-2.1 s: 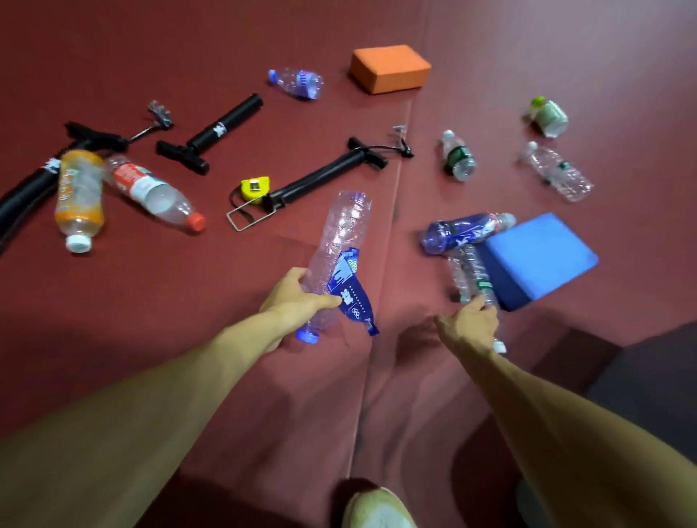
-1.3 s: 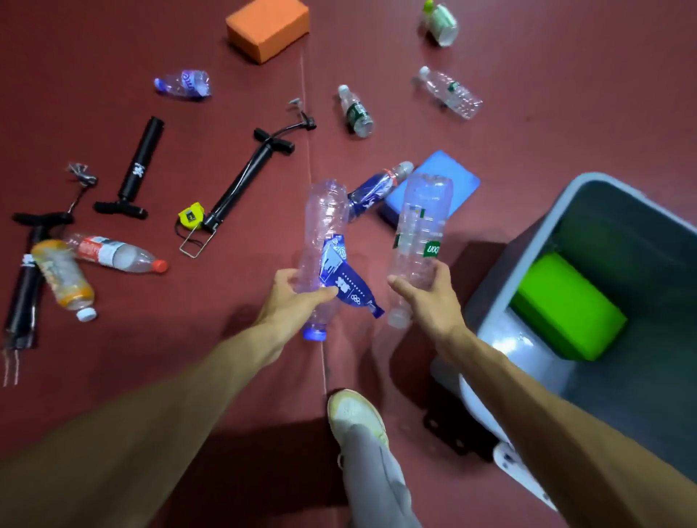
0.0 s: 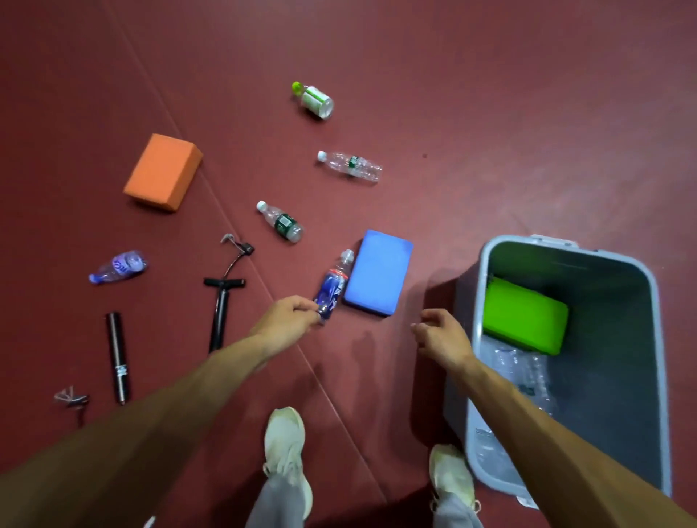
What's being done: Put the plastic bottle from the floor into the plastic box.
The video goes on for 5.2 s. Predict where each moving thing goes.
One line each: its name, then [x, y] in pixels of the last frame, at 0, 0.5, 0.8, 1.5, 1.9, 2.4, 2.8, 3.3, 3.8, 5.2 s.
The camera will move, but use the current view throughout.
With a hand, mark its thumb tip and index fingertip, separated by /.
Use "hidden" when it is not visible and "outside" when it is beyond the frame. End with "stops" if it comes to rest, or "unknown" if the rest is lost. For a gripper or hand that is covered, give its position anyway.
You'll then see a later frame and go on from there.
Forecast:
blue sports drink bottle with red ring: [333, 285] [333, 285] [333, 289] [334, 215] [438, 199] [556, 284] [552, 306] [557, 408] [519, 398] [519, 398]
blue yoga brick: [379, 272] [379, 272] [379, 275] [391, 226] [517, 207] [556, 323] [534, 313] stops
left hand: [317, 321]/[324, 316] [323, 302]/[311, 290] [342, 306]/[328, 294] [348, 232]/[341, 227] [440, 233]/[433, 219] [532, 306]/[543, 279] [539, 325]/[545, 302] [547, 368]/[555, 358] [487, 265]/[501, 259] [301, 208]/[271, 208]
right hand: [406, 328]/[414, 318] [376, 306]/[393, 301] [369, 287]/[392, 290] [386, 238]/[410, 237] [505, 246]/[522, 239] [536, 328]/[532, 338] [546, 342]/[544, 336] [548, 396]/[579, 385] [533, 292]/[541, 277] [358, 186]/[366, 170]

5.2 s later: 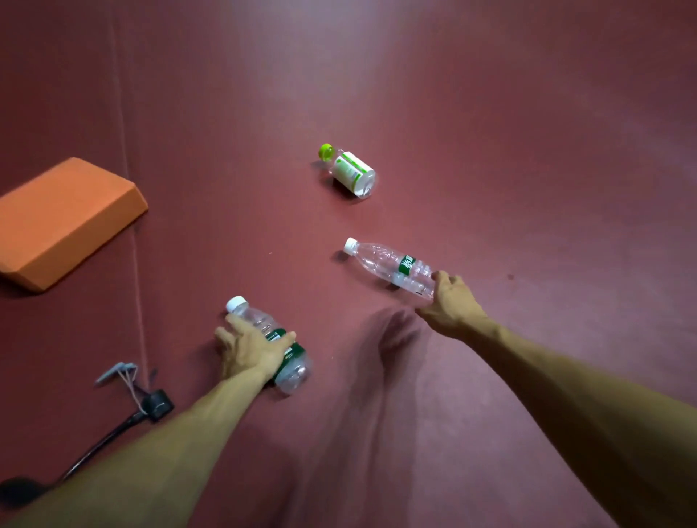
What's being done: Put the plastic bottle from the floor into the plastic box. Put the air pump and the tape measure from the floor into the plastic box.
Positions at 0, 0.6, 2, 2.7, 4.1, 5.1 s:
small clear bottle with dark green label: [269, 344] [279, 351] outside outside stops
clear bottle with narrow green label: [399, 268] [389, 326] outside stops
plain black air pump with hose: [22, 492] [22, 492] [22, 492] [22, 492] outside hidden
left hand: [297, 332]/[236, 321] [305, 361]/[282, 316] unknown
right hand: [419, 309]/[433, 281] [396, 354]/[421, 333] unknown

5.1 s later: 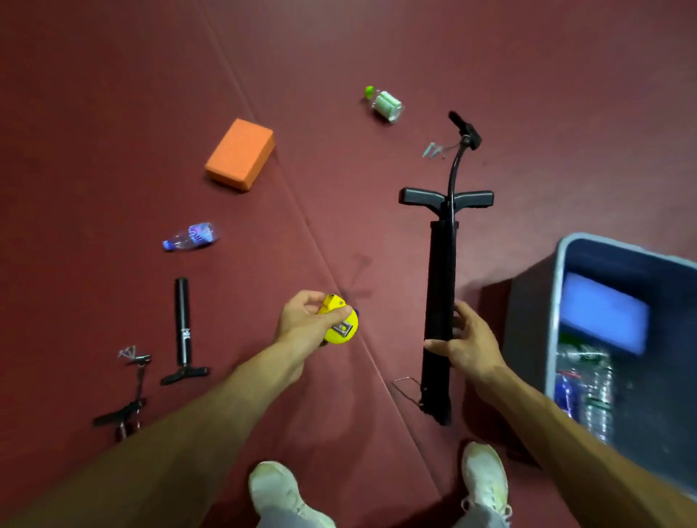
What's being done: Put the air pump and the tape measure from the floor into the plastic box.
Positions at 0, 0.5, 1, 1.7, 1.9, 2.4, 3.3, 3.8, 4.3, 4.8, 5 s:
yellow tape measure: [338, 320] [554, 360] [529, 364] [570, 398] [578, 399] [560, 378] stops
plain black air pump with hose: [440, 305] [666, 402] [567, 362] [576, 336] stops
bottle with orange label: [162, 460] [162, 460] [162, 460] [162, 460] [162, 460] [162, 460] [162, 460] [164, 464] [160, 480] [364, 357] [531, 358]
bottle with red label and cap: [197, 420] [197, 420] [197, 420] [197, 420] [197, 420] [197, 420] [197, 420] [187, 423] [227, 435] [427, 341] [598, 380]
left hand: [352, 308]/[334, 299] [621, 363]/[614, 348] [600, 364]/[585, 349] [643, 383]/[632, 375] [618, 372]/[620, 369] [401, 371]/[406, 365] outside [169, 460]/[153, 478] [175, 491]/[162, 488] [378, 384]/[353, 363] [547, 389]/[513, 364]
right hand: [421, 350]/[433, 308] [662, 434]/[662, 396] [587, 389]/[578, 358] [644, 397]/[638, 395] [651, 416]/[646, 411] [479, 357]/[476, 354] [200, 482]/[201, 460] [192, 440]/[194, 405] [221, 451]/[236, 419] [408, 358]/[424, 331] [579, 388]/[576, 370]

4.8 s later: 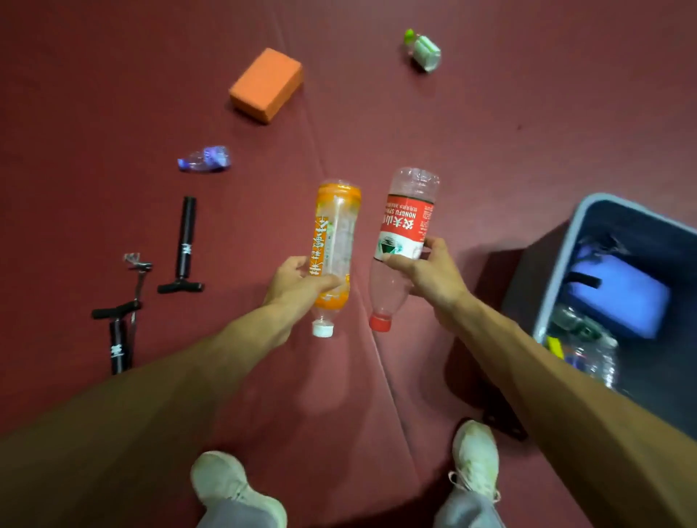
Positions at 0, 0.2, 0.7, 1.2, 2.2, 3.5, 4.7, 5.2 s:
bottle with orange label: [333, 253] [462, 282] [562, 351] [544, 346] stops
bottle with red label and cap: [401, 245] [538, 320] [618, 385] [577, 357] stops
black air pump with hose and white logo: [119, 351] [119, 351] [119, 351] [119, 351] [119, 351] [33, 345] [565, 302] [619, 322]
small black hand pump: [185, 243] [185, 243] [185, 243] [185, 243] [185, 243] [180, 220] [578, 297] [589, 297]
left hand: [342, 280]/[323, 262] [519, 311]/[491, 290] [685, 384]/[637, 366] [485, 310]/[480, 296] [5, 388]/[4, 391] [67, 304]/[49, 300] [586, 289]/[574, 277] [651, 308]/[623, 298]
right hand: [378, 259]/[403, 244] [557, 323]/[561, 315] [682, 402]/[687, 393] [529, 329]/[527, 320] [90, 319]/[98, 312] [169, 296]/[184, 265] [581, 346]/[574, 326] [623, 343]/[612, 320]

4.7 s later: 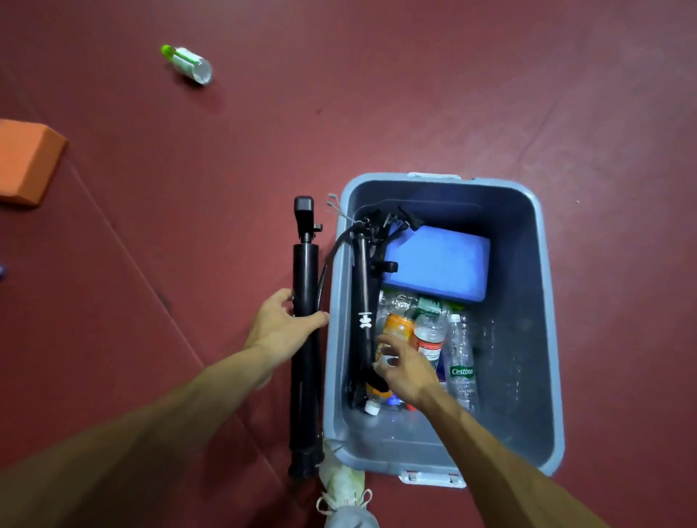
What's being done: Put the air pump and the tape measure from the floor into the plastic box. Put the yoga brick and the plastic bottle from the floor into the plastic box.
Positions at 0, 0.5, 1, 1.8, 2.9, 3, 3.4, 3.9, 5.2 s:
black air pump with hose and white logo: [306, 343] [376, 338] [380, 327] hidden hidden hidden hidden hidden hidden
small black hand pump: [364, 307] [360, 314] [356, 320] stops
orange yoga brick: [26, 161] [26, 161] [26, 161] [26, 161] [26, 161] [26, 161] [26, 161] [26, 161] [52, 82]
left hand: [329, 316]/[317, 303] [406, 308]/[388, 302] [340, 312]/[336, 293] outside outside outside outside outside outside
right hand: [377, 365]/[374, 339] [383, 365]/[379, 333] [379, 374]/[378, 352] [56, 239]/[98, 206] outside outside outside/[41, 185] outside/[16, 187] outside/[29, 97]

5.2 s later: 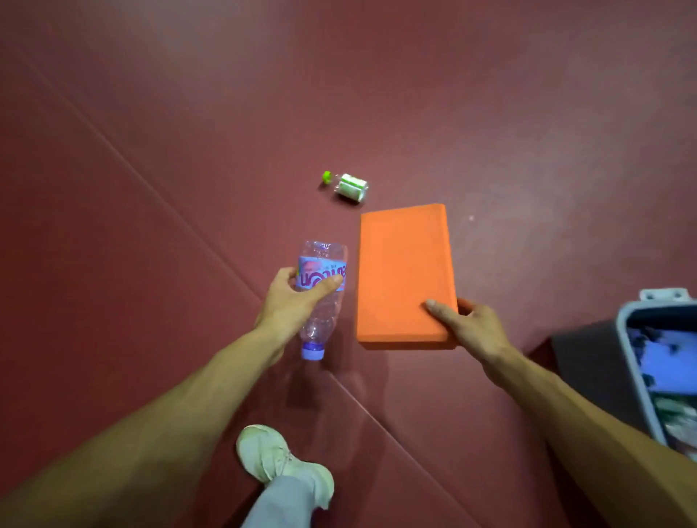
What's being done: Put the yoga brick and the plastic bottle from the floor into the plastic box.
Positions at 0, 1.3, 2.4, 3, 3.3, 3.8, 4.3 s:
small bottle with purple label: [320, 296] outside outside outside outside hidden hidden
orange yoga brick: [405, 275] outside outside stops
left hand: [343, 279]/[316, 277] outside outside outside [541, 237]/[533, 233] [333, 141]/[332, 141] [328, 131]/[323, 129]
right hand: [426, 302]/[434, 306] outside outside outside [614, 258]/[602, 251] [440, 131]/[438, 132] [371, 154]/[375, 154]

